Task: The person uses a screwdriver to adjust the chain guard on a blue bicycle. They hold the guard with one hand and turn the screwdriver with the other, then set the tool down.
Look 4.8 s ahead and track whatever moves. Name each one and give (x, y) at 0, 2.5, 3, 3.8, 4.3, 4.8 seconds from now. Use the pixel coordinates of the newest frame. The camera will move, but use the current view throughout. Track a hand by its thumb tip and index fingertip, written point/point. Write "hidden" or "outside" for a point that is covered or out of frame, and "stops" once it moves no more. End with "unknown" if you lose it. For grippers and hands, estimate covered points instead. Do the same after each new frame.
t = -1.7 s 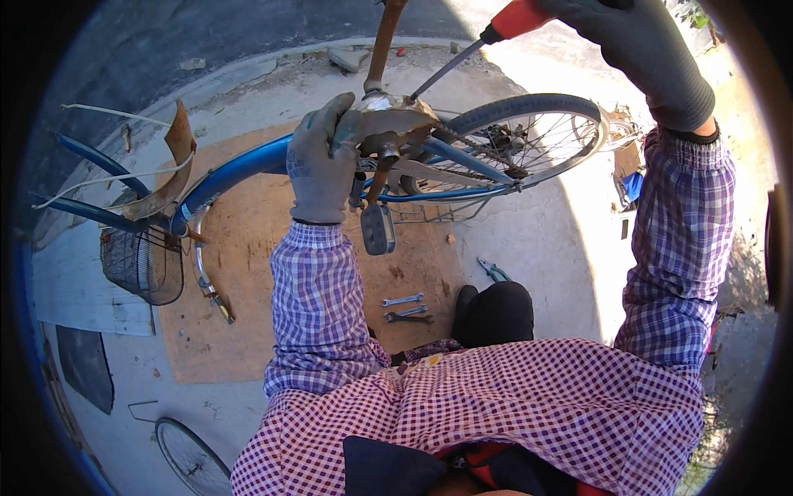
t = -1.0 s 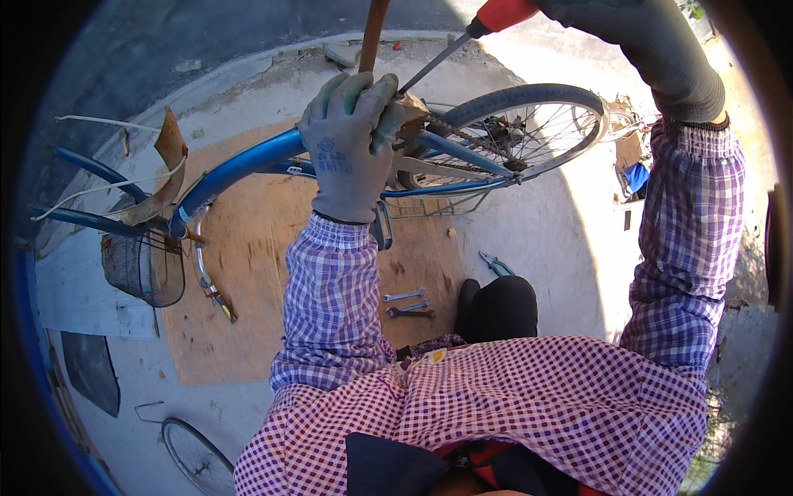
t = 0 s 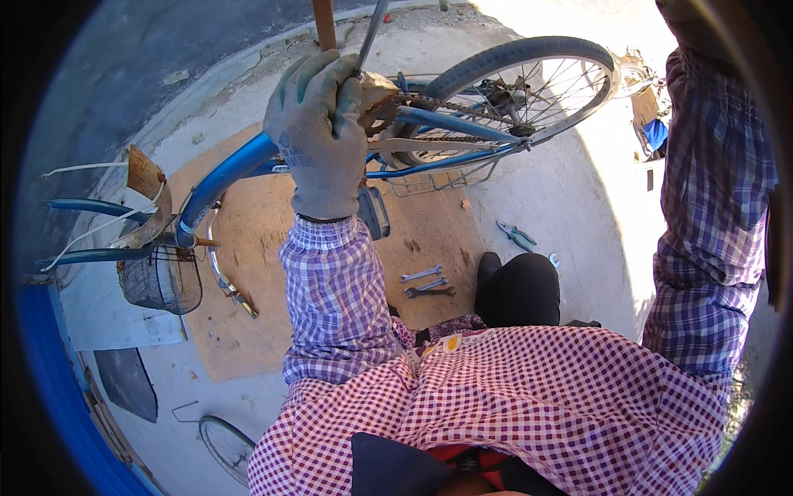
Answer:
red-handled screwdriver: (379, 10) hidden hidden outside outside outside
left hand: (353, 77)/(353, 62) (398, 64)/(392, 50) (399, 69)/(394, 56) (368, 78)/(365, 60) (354, 88)/(354, 60) (364, 86)/(362, 61)

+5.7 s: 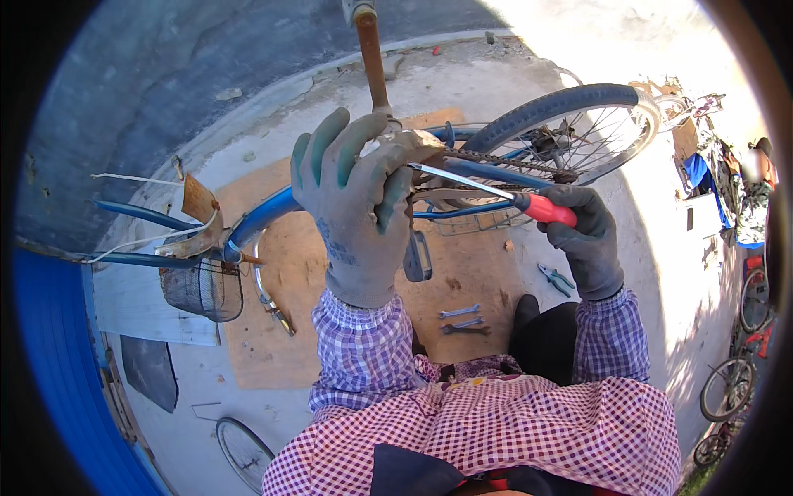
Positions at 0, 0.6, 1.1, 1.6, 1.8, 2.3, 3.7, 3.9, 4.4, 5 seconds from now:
red-handled screwdriver: (517, 198) (442, 263) (464, 263) (463, 251) (462, 250) (460, 253) (438, 365) (439, 385) (431, 379) (430, 377)
small metal screw: hidden (419, 232) (464, 203) (461, 178) (456, 176) (443, 170) (439, 363) (424, 380) (392, 375) (402, 387)
left hand: (403, 163)/(410, 141) (413, 234)/(421, 222) (462, 203)/(480, 192) (460, 184)/(474, 161) (452, 181)/(467, 157) (428, 176)/(457, 151) (430, 362)/(458, 338) (410, 378)/(433, 359) (376, 376)/(394, 355) (386, 385)/(402, 364)
right hand: (551, 228)/(555, 193) (452, 284)/(442, 251) (466, 279)/(453, 251) (472, 280)/(460, 249) (472, 279)/(458, 249) (475, 285)/(456, 257) (446, 399)/(442, 378) (442, 415)/(440, 389) (441, 406)/(447, 382) (432, 403)/(437, 385)

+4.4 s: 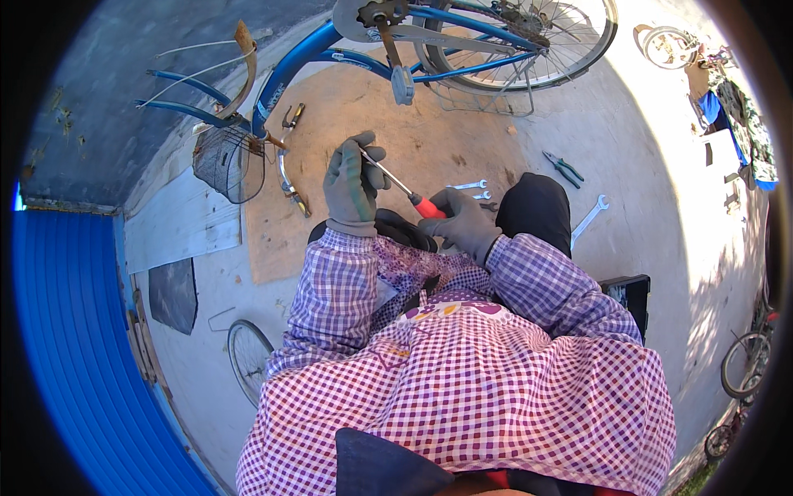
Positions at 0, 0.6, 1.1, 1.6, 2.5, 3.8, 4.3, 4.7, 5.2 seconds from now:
red-handled screwdriver: (413, 197) (412, 194) (398, 196) (407, 180) hidden (392, 99) (392, 94) (390, 91) (383, 88)
left hand: (348, 145)/(368, 136) (351, 138)/(370, 131) (351, 134)/(365, 130) (376, 107)/(386, 107) (369, 59)/(378, 60) (379, 55)/(377, 44) (385, 54)/(385, 39) (382, 55)/(379, 40) (379, 52)/(374, 40)
right hand: (421, 226)/(432, 211) (412, 222)/(422, 212) (400, 225)/(404, 217) (400, 206)/(408, 200) (387, 138)/(390, 138) (370, 111)/(382, 108) (368, 109)/(378, 105) (366, 108)/(375, 103) (361, 107)/(368, 101)

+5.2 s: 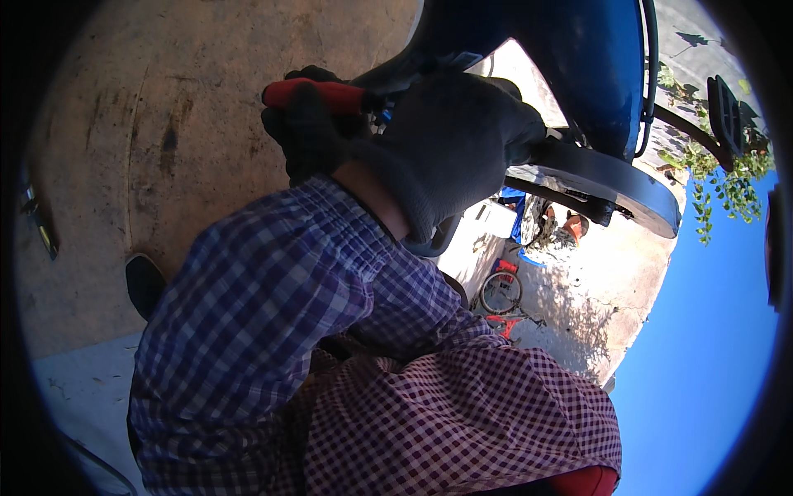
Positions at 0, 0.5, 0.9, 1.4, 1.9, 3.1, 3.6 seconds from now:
red-handled screwdriver: (372, 100) (331, 78) (384, 101) (371, 118) (364, 126) (370, 95) (337, 94)
left hand: (500, 136)/(528, 124) (508, 148)/(538, 118) (296, 109)/(320, 53) (296, 138)/(304, 99) (308, 152)/(304, 110) (304, 110)/(326, 63) (295, 109)/(308, 70)
right hand: (291, 91)/(297, 67) (307, 93)/(319, 66) (311, 99)/(322, 73) (355, 118)/(374, 82) (442, 142)/(460, 101) (505, 160)/(476, 111) (653, 260)/(686, 209)

